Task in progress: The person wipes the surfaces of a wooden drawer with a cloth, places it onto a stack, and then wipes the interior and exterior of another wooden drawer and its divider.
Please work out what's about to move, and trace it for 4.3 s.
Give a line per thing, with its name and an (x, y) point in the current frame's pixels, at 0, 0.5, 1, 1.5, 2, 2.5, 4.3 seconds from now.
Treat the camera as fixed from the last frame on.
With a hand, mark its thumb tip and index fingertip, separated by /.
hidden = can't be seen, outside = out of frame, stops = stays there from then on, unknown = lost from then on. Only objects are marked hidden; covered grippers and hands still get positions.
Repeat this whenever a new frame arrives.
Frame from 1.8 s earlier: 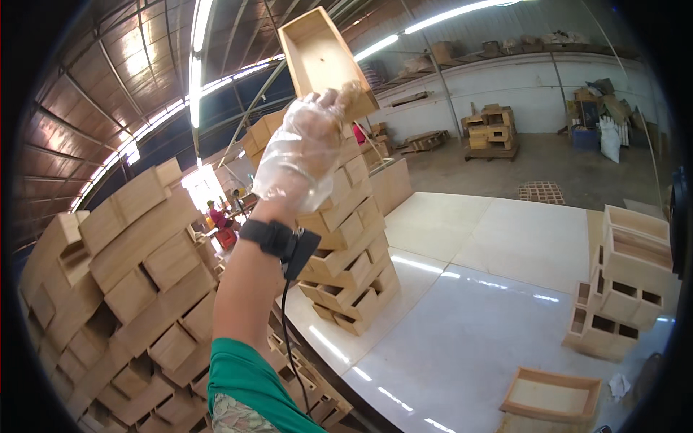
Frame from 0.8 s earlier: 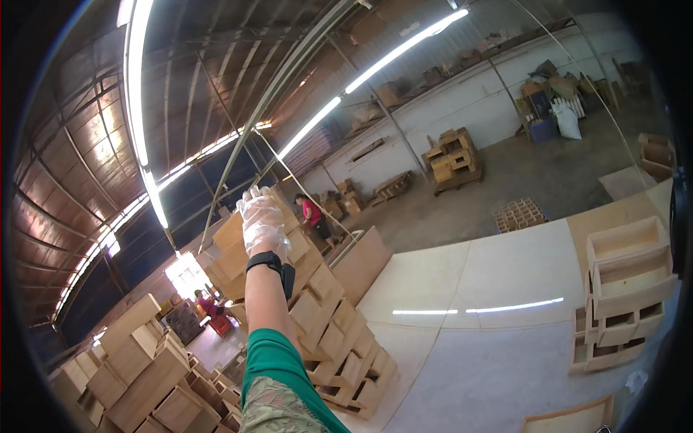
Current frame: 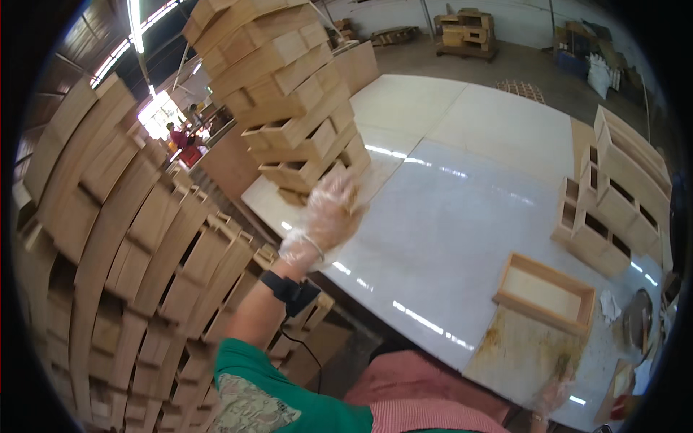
left hand: (358, 209)/(358, 184) (330, 247)/(338, 230) (326, 214)/(334, 204) (322, 188)/(329, 168) (296, 157)/(304, 136) (307, 123)/(304, 104) (298, 31)/(276, 15)

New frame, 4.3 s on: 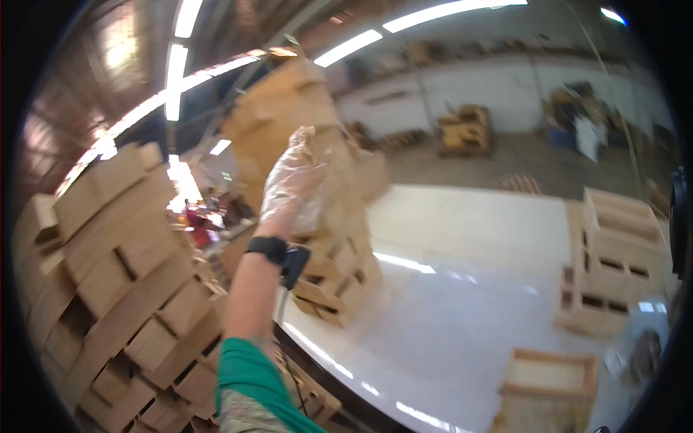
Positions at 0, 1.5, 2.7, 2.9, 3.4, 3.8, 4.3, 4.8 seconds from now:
light wooden drawer: (549, 376) (535, 399) (539, 397) (546, 393) stops
small greenish wiping cloth: hidden (589, 362) (590, 362) (491, 414) (505, 422) (540, 378) (520, 393) (607, 351)
left hand: (332, 159)/(312, 136) outside/(506, 409) outside/(509, 408) outside/(500, 410) outside/(503, 412) outside/(504, 409) outside/(503, 410) outside/(513, 402)

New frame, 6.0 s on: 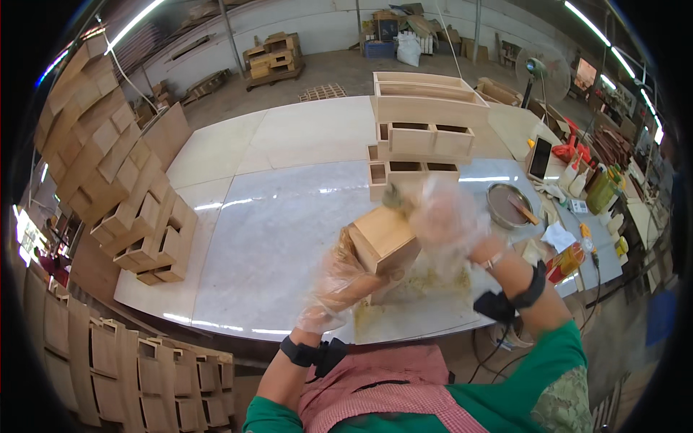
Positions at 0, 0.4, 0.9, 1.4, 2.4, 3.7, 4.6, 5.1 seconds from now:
light wooden drawer: (386, 242) (393, 247) (381, 242) (382, 244) (381, 233) (394, 260) stops
small greenish wiping cloth: (395, 198) (406, 194) (403, 211) (398, 215) (503, 205) (408, 249) (363, 275) (384, 257)
left hand: (394, 265)/(376, 223) (402, 273)/(378, 230) (392, 269)/(367, 223) (393, 268)/(370, 224) (387, 284)/(367, 251) (371, 311)/(355, 283) (376, 311)/(363, 288) (376, 306)/(365, 284)
right hand: (404, 222)/(397, 212) (413, 219)/(409, 208) (415, 228)/(411, 214) (414, 230)/(403, 211) (503, 212)/(503, 208) (428, 251)/(425, 240) (393, 282)/(392, 276) (391, 281)/(391, 275)

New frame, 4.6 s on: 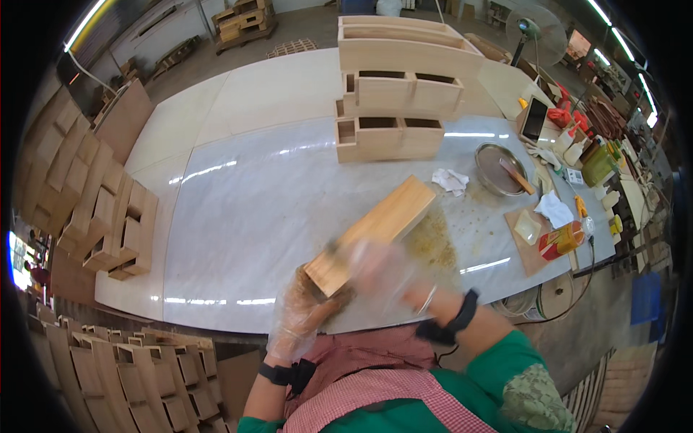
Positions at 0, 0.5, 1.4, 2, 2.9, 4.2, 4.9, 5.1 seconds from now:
light wooden drawer: (370, 235) (371, 237) (374, 236) (377, 234) (365, 229) (413, 158) (399, 154) (384, 169)
small greenish wiping cloth: (336, 251) (358, 231) (438, 182) (360, 218) (432, 205) (377, 168) (384, 156) (378, 120)
left hand: (350, 298)/(334, 268) (349, 294)/(336, 266) (350, 299)/(334, 266) (351, 294)/(337, 264) (363, 282)/(332, 225) (408, 194)/(400, 153) (411, 195)/(386, 151) (412, 199)/(383, 151)
right hand: (370, 259)/(370, 252) (367, 259)/(367, 252) (434, 207)/(435, 200) (372, 242)/(375, 239) (437, 233)/(433, 206) (407, 196)/(401, 174) (409, 184)/(402, 163) (391, 148)/(393, 141)

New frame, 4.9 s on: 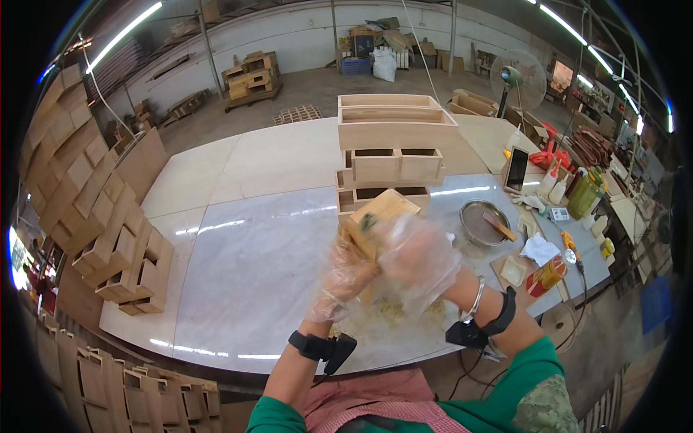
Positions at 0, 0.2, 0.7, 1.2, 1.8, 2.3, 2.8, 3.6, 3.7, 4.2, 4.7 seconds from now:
light wooden drawer: (383, 221) (371, 235) (389, 232) (381, 232) (358, 255) (367, 309) (364, 311) (379, 307) (382, 306) (371, 307) (375, 304)
small greenish wiping cloth: (369, 224) (364, 194) (399, 184) (409, 229) (432, 252) (416, 270) (402, 264) (333, 295) (332, 286) (393, 293) (426, 286)
left hand: (393, 254)/(371, 220) (394, 258)/(369, 220) (400, 260)/(377, 225) (392, 261)/(365, 229) (350, 259)/(330, 250) (335, 355)/(312, 335) (346, 343)/(329, 309) (349, 343)/(327, 303) (350, 343)/(329, 302) (349, 342)/(330, 305) (352, 349)/(325, 299)
right hand: (391, 245)/(384, 229) (376, 217)/(378, 210) (405, 195)/(402, 186) (416, 255)/(408, 237) (433, 260)/(432, 249) (413, 290)/(414, 283) (388, 287)/(394, 279) (345, 315)/(343, 310) (345, 311)/(345, 305) (399, 315)/(400, 308) (423, 305)/(428, 304)

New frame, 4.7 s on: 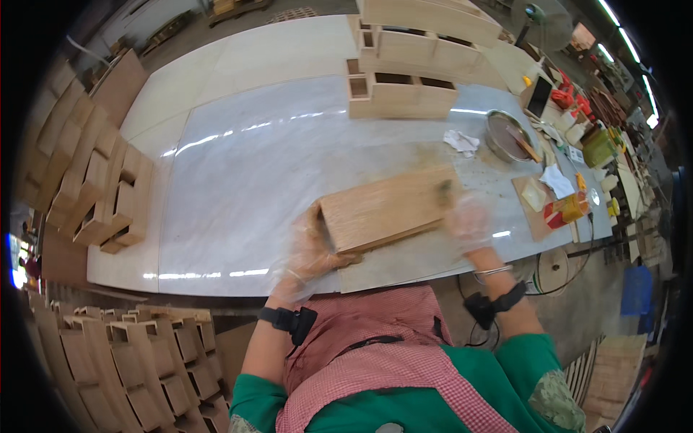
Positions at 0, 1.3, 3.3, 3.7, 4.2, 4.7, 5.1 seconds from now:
light wooden drawer: (388, 209) (384, 211) (319, 200) hidden hidden hidden hidden
small greenish wiping cloth: (445, 193) (450, 181) (414, 194) (410, 214) hidden hidden hidden
left hand: (363, 262)/(330, 202) (357, 259)/(333, 208) (344, 230)/(276, 120) unknown
right hand: (441, 214)/(446, 213) (446, 199)/(449, 191) (426, 202)/(425, 195) (407, 216)/(407, 210) (400, 210)/(401, 207) (399, 207)/(401, 204) (407, 215)/(408, 211)

